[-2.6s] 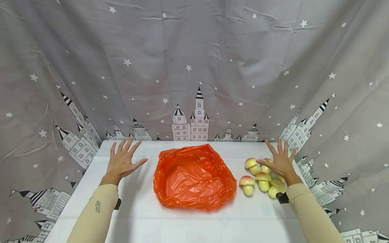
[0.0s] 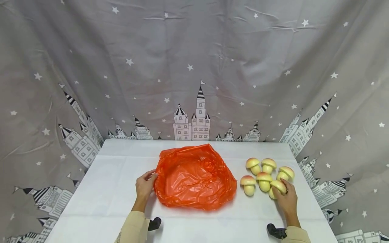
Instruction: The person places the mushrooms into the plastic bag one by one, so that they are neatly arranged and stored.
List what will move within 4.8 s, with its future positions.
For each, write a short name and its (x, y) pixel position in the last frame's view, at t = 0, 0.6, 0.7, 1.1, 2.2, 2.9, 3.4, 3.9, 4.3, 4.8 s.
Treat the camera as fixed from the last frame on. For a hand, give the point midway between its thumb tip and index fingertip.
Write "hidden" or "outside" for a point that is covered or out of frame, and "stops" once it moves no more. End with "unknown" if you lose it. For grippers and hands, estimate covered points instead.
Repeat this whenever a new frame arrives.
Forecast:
yellow toy mushroom: (277, 189) (278, 189) (278, 189) (278, 188) (265, 175) (241, 167) (229, 163) (218, 161) (207, 160) (195, 161)
right hand: (270, 183) (273, 183) (273, 183) (273, 183) (259, 170) (234, 162) (222, 158) (212, 156) (201, 156) (189, 157)

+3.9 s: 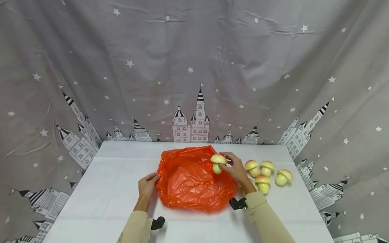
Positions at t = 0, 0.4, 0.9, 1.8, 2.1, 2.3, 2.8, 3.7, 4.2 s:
yellow toy mushroom: (218, 163) (207, 162) (195, 164) (181, 169) stops
right hand: (212, 159) (200, 158) (188, 159) (175, 164) (174, 163) (174, 163) (178, 163) (195, 161) (214, 161)

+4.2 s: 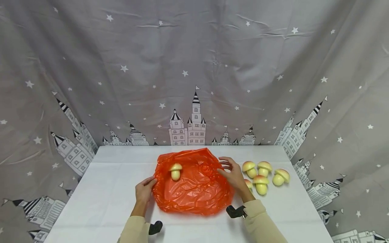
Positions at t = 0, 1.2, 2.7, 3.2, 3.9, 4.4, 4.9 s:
yellow toy mushroom: (247, 186) (241, 188) (241, 185) (241, 180) (241, 173) (242, 167) (236, 164)
right hand: (211, 163) (228, 179) (231, 179) (231, 175) (232, 169) (234, 163) (228, 160)

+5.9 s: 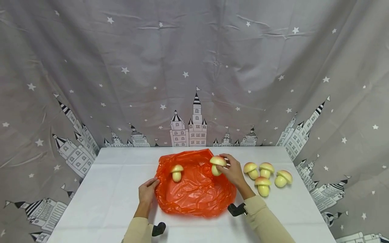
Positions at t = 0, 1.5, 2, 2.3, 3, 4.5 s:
yellow toy mushroom: (218, 165) (196, 166) (192, 169) stops
right hand: (211, 160) (190, 162) (186, 164) (185, 164) (185, 165) (204, 157)

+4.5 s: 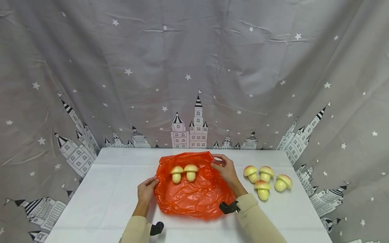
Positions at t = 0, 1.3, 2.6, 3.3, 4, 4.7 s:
yellow toy mushroom: (263, 190) hidden (260, 190) (259, 190) (258, 190) (252, 186)
right hand: (204, 159) (241, 173) (253, 184) (251, 185) (251, 185) (246, 180)

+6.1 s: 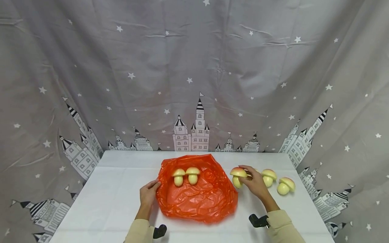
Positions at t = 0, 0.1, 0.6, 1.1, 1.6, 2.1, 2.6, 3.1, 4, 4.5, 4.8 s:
yellow toy mushroom: (238, 176) (236, 176) (229, 174) (223, 172) (214, 170) (209, 171) (207, 173) stops
right hand: (231, 171) (230, 171) (223, 169) (217, 166) (209, 165) (204, 166) (201, 167) (200, 168) (199, 169) (202, 166) (209, 165)

